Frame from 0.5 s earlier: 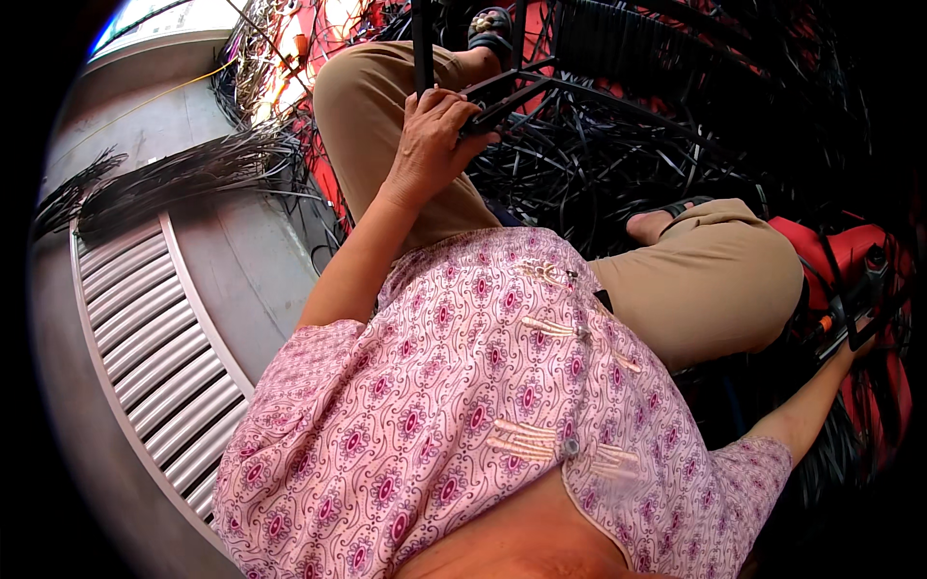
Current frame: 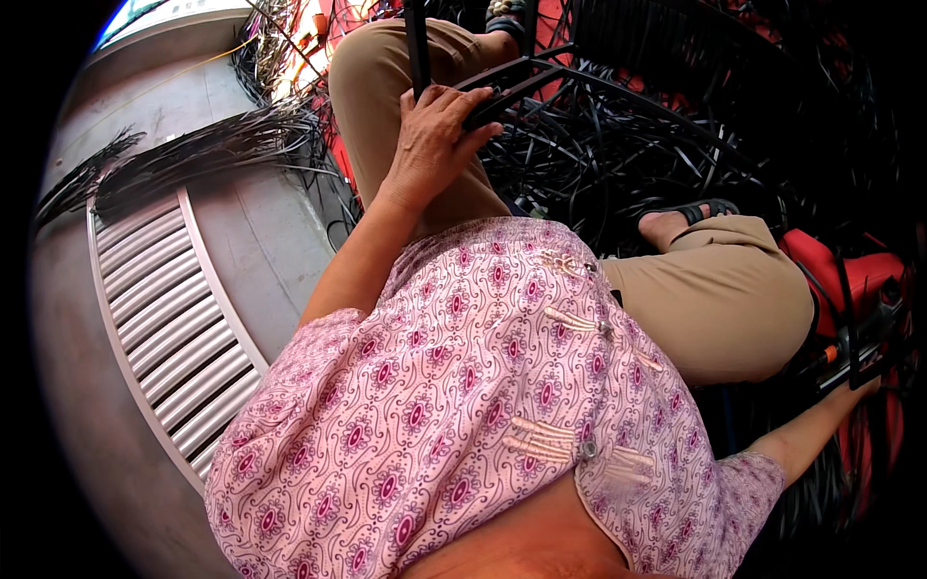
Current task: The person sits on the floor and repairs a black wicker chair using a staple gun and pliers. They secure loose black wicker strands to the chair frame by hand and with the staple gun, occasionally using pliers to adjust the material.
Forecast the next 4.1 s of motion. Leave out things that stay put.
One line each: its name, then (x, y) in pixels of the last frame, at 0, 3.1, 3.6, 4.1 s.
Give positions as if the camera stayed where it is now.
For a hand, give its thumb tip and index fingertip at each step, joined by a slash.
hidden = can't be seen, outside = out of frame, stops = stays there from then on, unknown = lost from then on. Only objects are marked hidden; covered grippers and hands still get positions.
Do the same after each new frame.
black wicker chair frame: (659, 43) (703, 98) (699, 97) (714, 108)
left hand: (499, 132)/(487, 98) outside outside outside

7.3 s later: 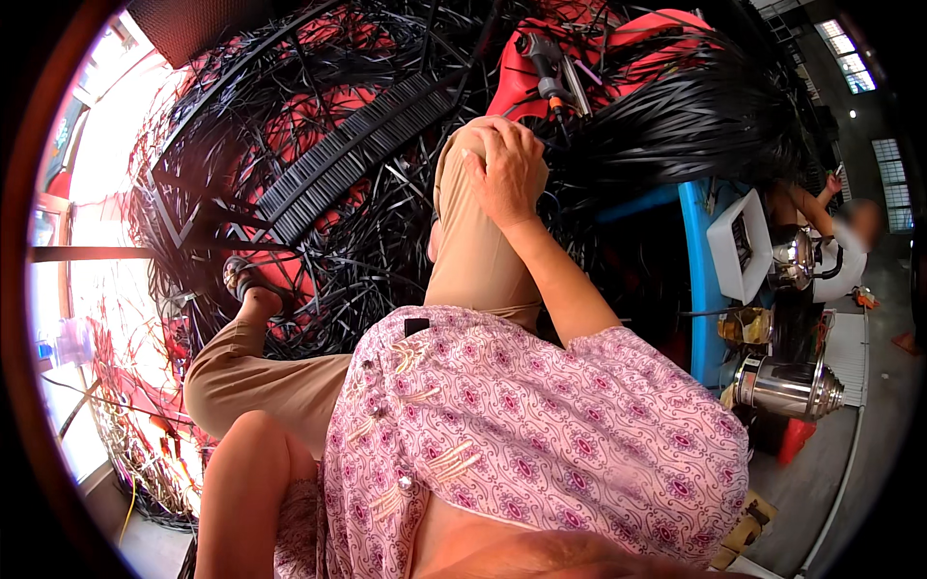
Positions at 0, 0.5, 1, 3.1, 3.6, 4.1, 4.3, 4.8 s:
right hand: (473, 154)/(480, 132) (472, 153)/(478, 130) (471, 152)/(476, 132) (473, 149)/(482, 131) (474, 152)/(480, 132) (476, 145)/(482, 125) (480, 144)/(487, 126) (515, 136)/(524, 121)

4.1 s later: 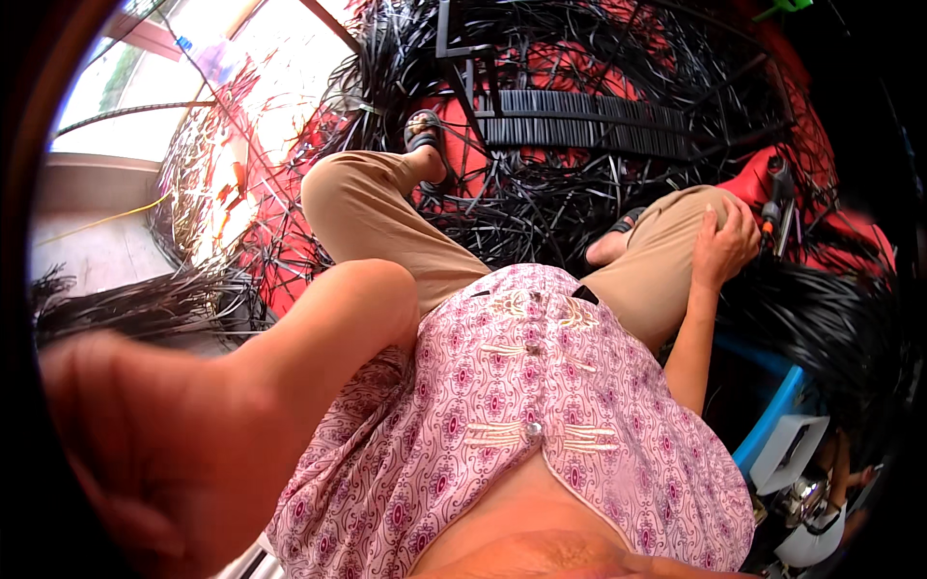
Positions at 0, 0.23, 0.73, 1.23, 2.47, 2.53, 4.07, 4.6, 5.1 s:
black wicker strand: hidden hidden hidden hidden (833, 352) (832, 353) (597, 188) (574, 165) (519, 159)
right hand: (714, 209)/(728, 199) (717, 211)/(730, 203) (742, 228)/(755, 224) (816, 363)/(818, 362) (841, 353)/(834, 355) (839, 353)/(832, 359) (705, 125)/(697, 109) (617, 130)/(599, 136) (530, 161)/(523, 167)

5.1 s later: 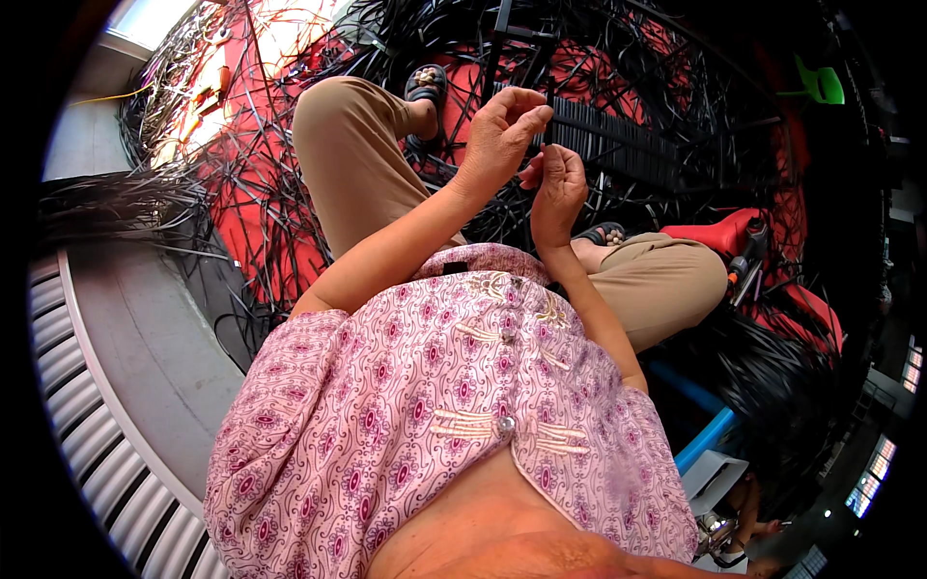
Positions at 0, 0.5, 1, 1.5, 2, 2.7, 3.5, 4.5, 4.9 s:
gray staple gun: (749, 261) (749, 261) (749, 261) (749, 261) (749, 261) (766, 251) (638, 110) (549, 97) (544, 96)
black wicker strand: (542, 142) (527, 132) (535, 141) (532, 93) (519, 97) (524, 82) stops
left hand: (547, 110)/(544, 103) (540, 86)/(541, 84) (533, 54)/(535, 55) (532, 55)/(533, 47) (522, 50)/(524, 53) (527, 47)/(531, 46) (536, 46)/(539, 43) stops
right hand: (551, 147)/(540, 151) (527, 146)/(522, 145) (545, 160)/(544, 155) (719, 218)/(720, 212) (766, 281)/(770, 284) (748, 258)/(753, 261) (627, 150)/(649, 122) (563, 143)/(583, 94) (553, 146)/(583, 95)

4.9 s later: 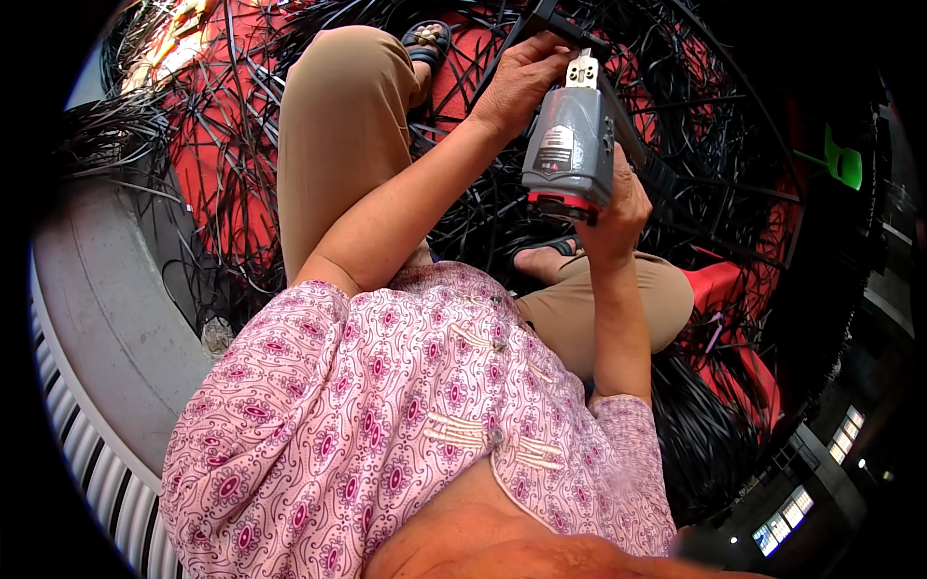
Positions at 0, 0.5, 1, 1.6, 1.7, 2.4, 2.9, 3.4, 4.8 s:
gray staple gun: (571, 146) (567, 145) (793, 277) (727, 327) (728, 318) (709, 334) stops
black wicker chair frame: (640, 156) (640, 156) (640, 156) (640, 156) (640, 156) (620, 173) (581, 142) (591, 132) (576, 141)
black wicker strand: (550, 87) (551, 87) (548, 87) (535, 101) (535, 103) (511, 102) (570, 65) (599, 36) (593, 79)
left hand: (572, 58)/(584, 53) (575, 56)/(588, 53) (570, 56)/(574, 54) (559, 55)/(558, 49) (558, 55)/(558, 49) (566, 58)/(572, 34) (570, 53)/(567, 50) (564, 57)/(592, 27) (586, 40)/(608, 28)
right hand: (555, 183)/(612, 137) (559, 177)/(611, 141) (756, 267)/(780, 276) (707, 321)/(708, 337) (706, 313)/(705, 329) (736, 273)/(754, 285) (582, 47)/(564, 46) (635, 0)/outside (607, 111)/(611, 104)

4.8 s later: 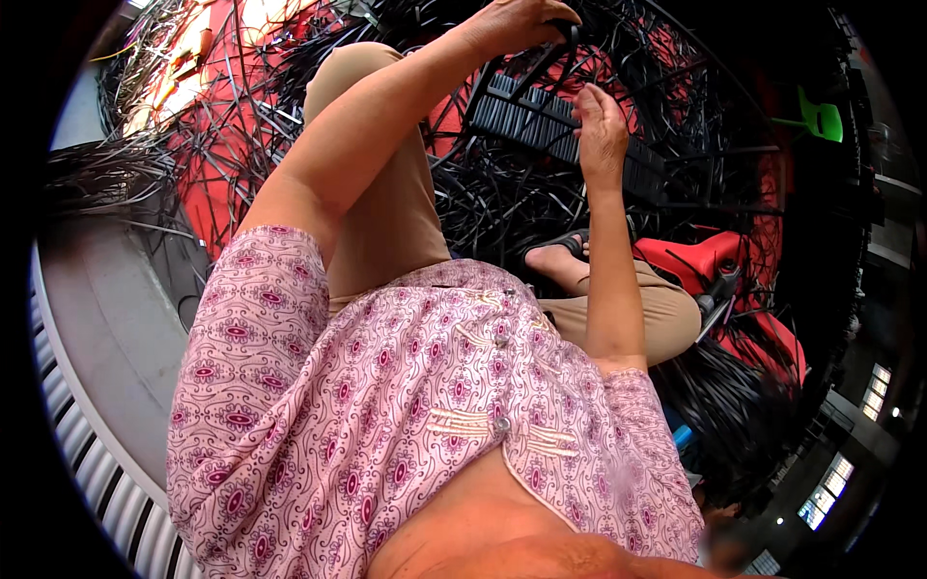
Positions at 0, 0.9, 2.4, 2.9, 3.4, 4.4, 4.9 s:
black wicker chair frame: (565, 127) (582, 138) (567, 123) (554, 125) (573, 131) (590, 142) (585, 140)
black wicker strand: (571, 69) (527, 76) (561, 23) (586, 63) (553, 195) (539, 66) (532, 72)
left hand: (559, 38)/(575, 24) (541, 65)/(559, 41) (539, 53)/(546, 25) (544, 49)/(562, 31) (542, 43)/(560, 27) (538, 48)/(556, 36) (541, 51)/(542, 38)
right hand: (587, 94)/(590, 90) (532, 67)/(519, 72) outside (582, 86)/(575, 92) (569, 249)/(554, 252) (542, 61)/(527, 66) (536, 56)/(523, 66)

